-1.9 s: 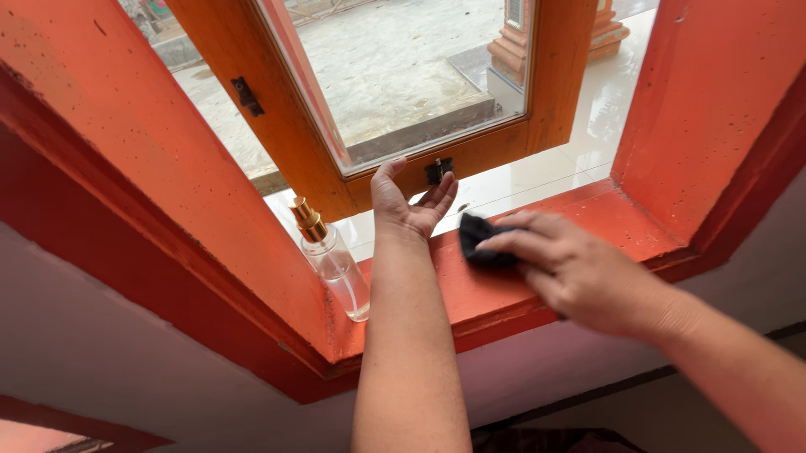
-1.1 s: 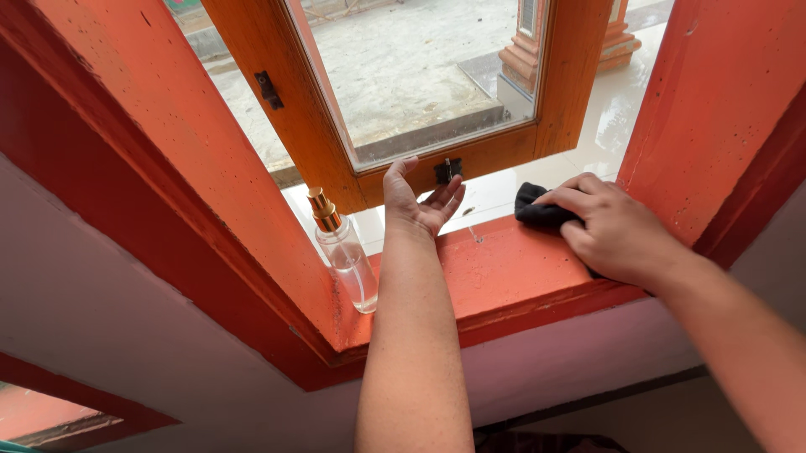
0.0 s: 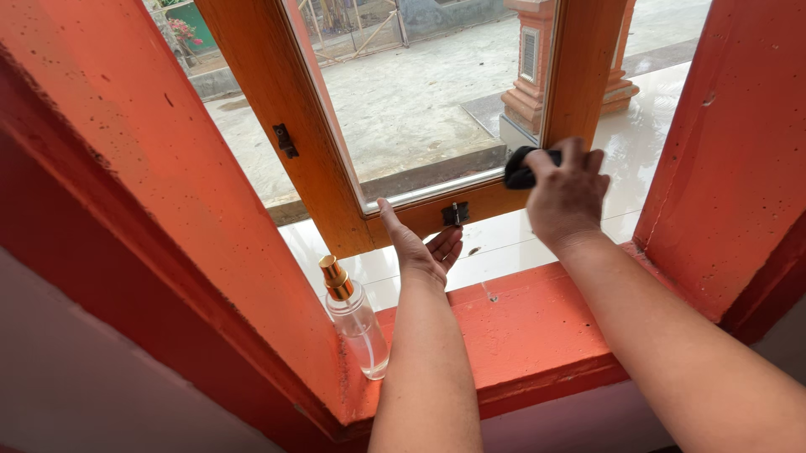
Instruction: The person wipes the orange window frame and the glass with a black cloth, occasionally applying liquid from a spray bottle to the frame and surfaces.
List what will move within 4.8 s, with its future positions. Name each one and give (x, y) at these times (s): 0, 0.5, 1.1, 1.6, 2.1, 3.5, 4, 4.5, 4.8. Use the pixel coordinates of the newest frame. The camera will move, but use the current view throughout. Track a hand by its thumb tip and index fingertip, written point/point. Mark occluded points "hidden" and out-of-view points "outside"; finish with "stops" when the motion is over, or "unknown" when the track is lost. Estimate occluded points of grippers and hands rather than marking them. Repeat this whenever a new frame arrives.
black cloth: (521, 169) (461, 189) (458, 187) (385, 204) (480, 180) (516, 224) (538, 225) (552, 192) (564, 157)
wooden window sash with glass pane: (431, 101) (428, 104) (427, 103) (433, 101) (433, 96) (407, 94) stops
left hand: (376, 202)/(410, 223) (377, 200)/(412, 222) (370, 206)/(409, 226) (363, 229)/(402, 200) (362, 232)/(418, 233) (360, 230)/(418, 223) (362, 230)/(419, 226) (361, 227)/(420, 224) (362, 227)/(425, 223)
right hand: (536, 184)/(518, 168) (492, 207)/(470, 182) (485, 207)/(469, 184) (394, 230)/(399, 212) (504, 189)/(485, 180) (524, 208)/(500, 213) (559, 206)/(547, 199) (599, 169)/(627, 146) (558, 184)/(582, 141)

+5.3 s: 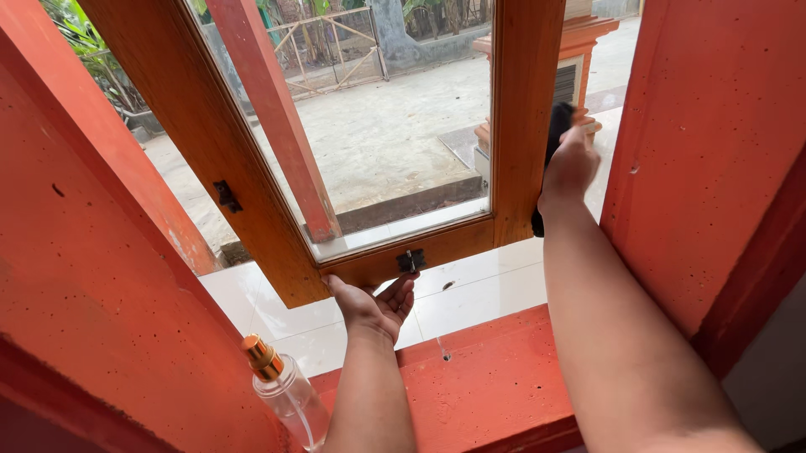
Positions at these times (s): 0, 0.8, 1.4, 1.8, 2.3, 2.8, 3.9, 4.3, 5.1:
black cloth: (558, 130) (475, 176) (484, 160) (472, 180) (476, 153) (576, 92) (359, 167) (324, 196) (274, 199)
wooden window sash with glass pane: (361, 126) (370, 122) (367, 133) (361, 123) (361, 125) (368, 129) (379, 131) (391, 130) (404, 128)
left hand: (321, 276)/(389, 270) (336, 267)/(382, 273) (337, 264)/(375, 265) (336, 262)/(374, 261) (337, 262)/(373, 261) (337, 259)/(374, 260) (339, 261)/(374, 266) (353, 265)/(396, 256) (378, 272)/(416, 257)
right hand: (562, 140)/(565, 122) (503, 127)/(490, 121) (489, 147)/(484, 124) (492, 123)/(482, 120) (502, 114)/(493, 125) (502, 25)/(520, 16) (311, 217)/(315, 210) (287, 246)/(278, 242) (225, 242)/(225, 234)

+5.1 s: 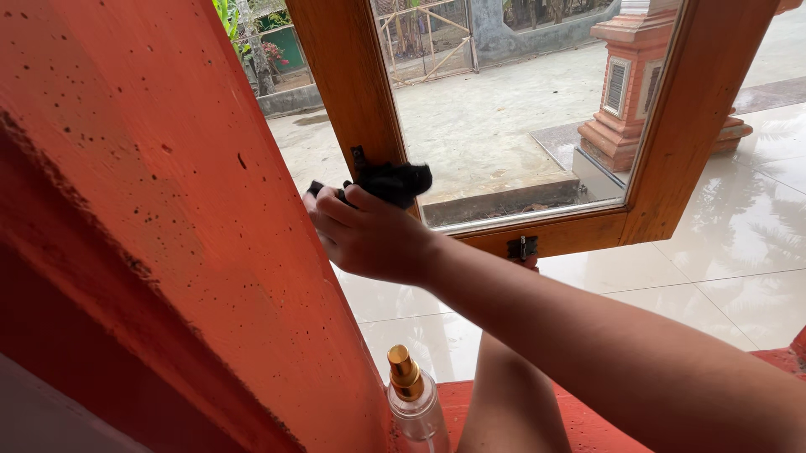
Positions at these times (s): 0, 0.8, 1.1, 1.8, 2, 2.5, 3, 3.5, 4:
black cloth: (390, 182) (437, 231) (447, 228) (443, 226) (386, 192) (381, 209) (671, 343) (727, 381) (791, 399)
wooden window sash with glass pane: (523, 116) (535, 117) (530, 119) (516, 122) (524, 122) (507, 123) (495, 117) (502, 113) (531, 115)
left hand: (474, 272)/(519, 260) (477, 274)/(515, 266) (478, 274)/(513, 266) (485, 274)/(512, 267) (488, 275)/(511, 268) (491, 272)/(507, 265) (452, 288)/(487, 285) (537, 315)/(527, 315) (573, 345)/(553, 341)
right hand: (338, 223)/(339, 214) (397, 277)/(408, 279) (405, 282)/(415, 283) (372, 253)/(373, 251) (388, 211)/(380, 194) (400, 230)/(378, 213) (672, 299)/(670, 275) (748, 347)/(735, 316) outside

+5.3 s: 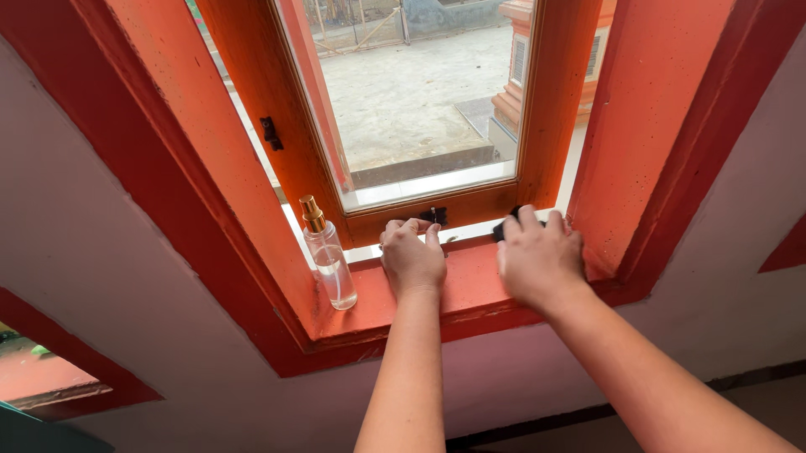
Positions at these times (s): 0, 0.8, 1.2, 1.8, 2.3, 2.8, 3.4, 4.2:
black cloth: (504, 230) (496, 231) (522, 225) (503, 238) (434, 272) (488, 235) (485, 234) (440, 244)
wooden window sash with glass pane: (413, 103) (417, 103) (416, 115) (417, 131) (421, 148) (418, 135) (416, 119) (417, 116)
left hand: (436, 227)/(432, 232) (428, 227)/(419, 218) (402, 231)/(387, 199) (394, 220)/(372, 202) (388, 218)/(365, 206) (387, 217)/(365, 205) (386, 212)/(369, 202) (380, 211)/(368, 204)
right hand: (503, 248)/(512, 228) (489, 258)/(484, 237) (515, 238)/(506, 228) (509, 262)/(497, 242) (447, 301)/(432, 276) (488, 256)/(480, 239) (490, 257)/(482, 238) (462, 264)/(439, 257)

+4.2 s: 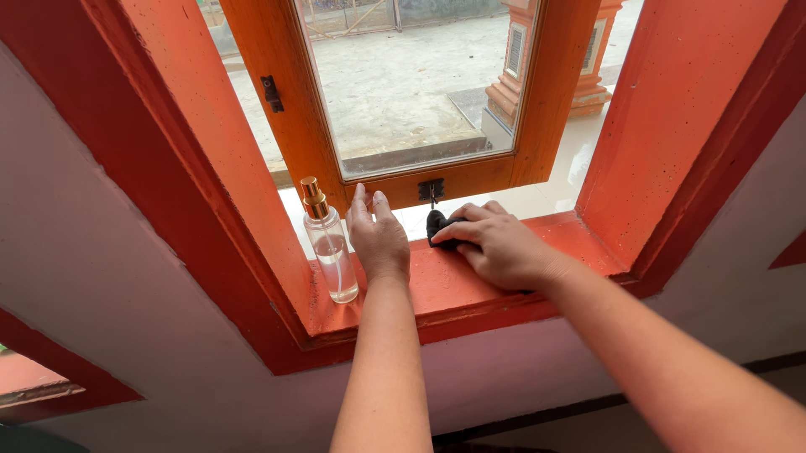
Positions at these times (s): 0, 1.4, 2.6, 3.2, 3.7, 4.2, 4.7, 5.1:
black cloth: (441, 229) (432, 279) (428, 255) (438, 227) (514, 212) (522, 218) (439, 228) (432, 229)
wooden window sash with glass pane: (418, 88) (419, 72) (424, 62) (419, 75) (421, 103) (419, 99) (422, 87) (418, 77)
left hand: (376, 193)/(362, 185) (369, 190)/(359, 183) (372, 190)/(360, 183) (377, 189)/(360, 183) (372, 192)/(354, 188) (371, 193)/(355, 188) (384, 200)/(357, 189) (381, 231)/(361, 208)
right hand: (464, 251)/(439, 243) (473, 294)/(436, 278) (446, 291)/(430, 256) (455, 247)/(452, 231) (518, 226)/(513, 207) (526, 234)/(522, 214) (452, 240)/(433, 201) (445, 239)/(430, 197)

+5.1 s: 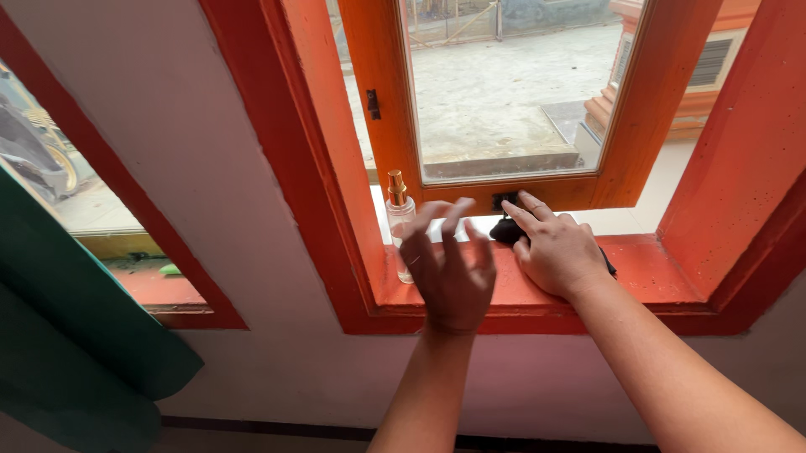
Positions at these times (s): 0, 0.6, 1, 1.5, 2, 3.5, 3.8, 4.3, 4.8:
black cloth: (508, 232) (514, 230) (519, 230) (543, 223) (502, 240) (533, 266) (439, 278) (450, 298) (469, 273)
clear spray bottle with gold cap: (402, 226) (412, 223) (411, 264) hidden hidden (360, 348) (358, 351) (356, 359) (351, 356)
wooden window sash with glass pane: (514, 92) (514, 80) (523, 85) (527, 90) (508, 123) stops
left hand: (463, 222)/(449, 199) (423, 219)/(395, 169) (424, 264)/(403, 211) (411, 303)/(398, 254) (409, 305)/(389, 263) (370, 349)/(333, 308) (370, 352)/(333, 310) (367, 357)/(330, 313) (359, 355)/(320, 313)
right hand: (519, 242)/(509, 201) (531, 238)/(522, 195) (539, 235)/(528, 197) (564, 213)/(553, 200) (524, 268)/(501, 247) (541, 288)/(533, 264) (443, 299)/(440, 271) (476, 312)/(452, 292) (481, 292)/(480, 264)

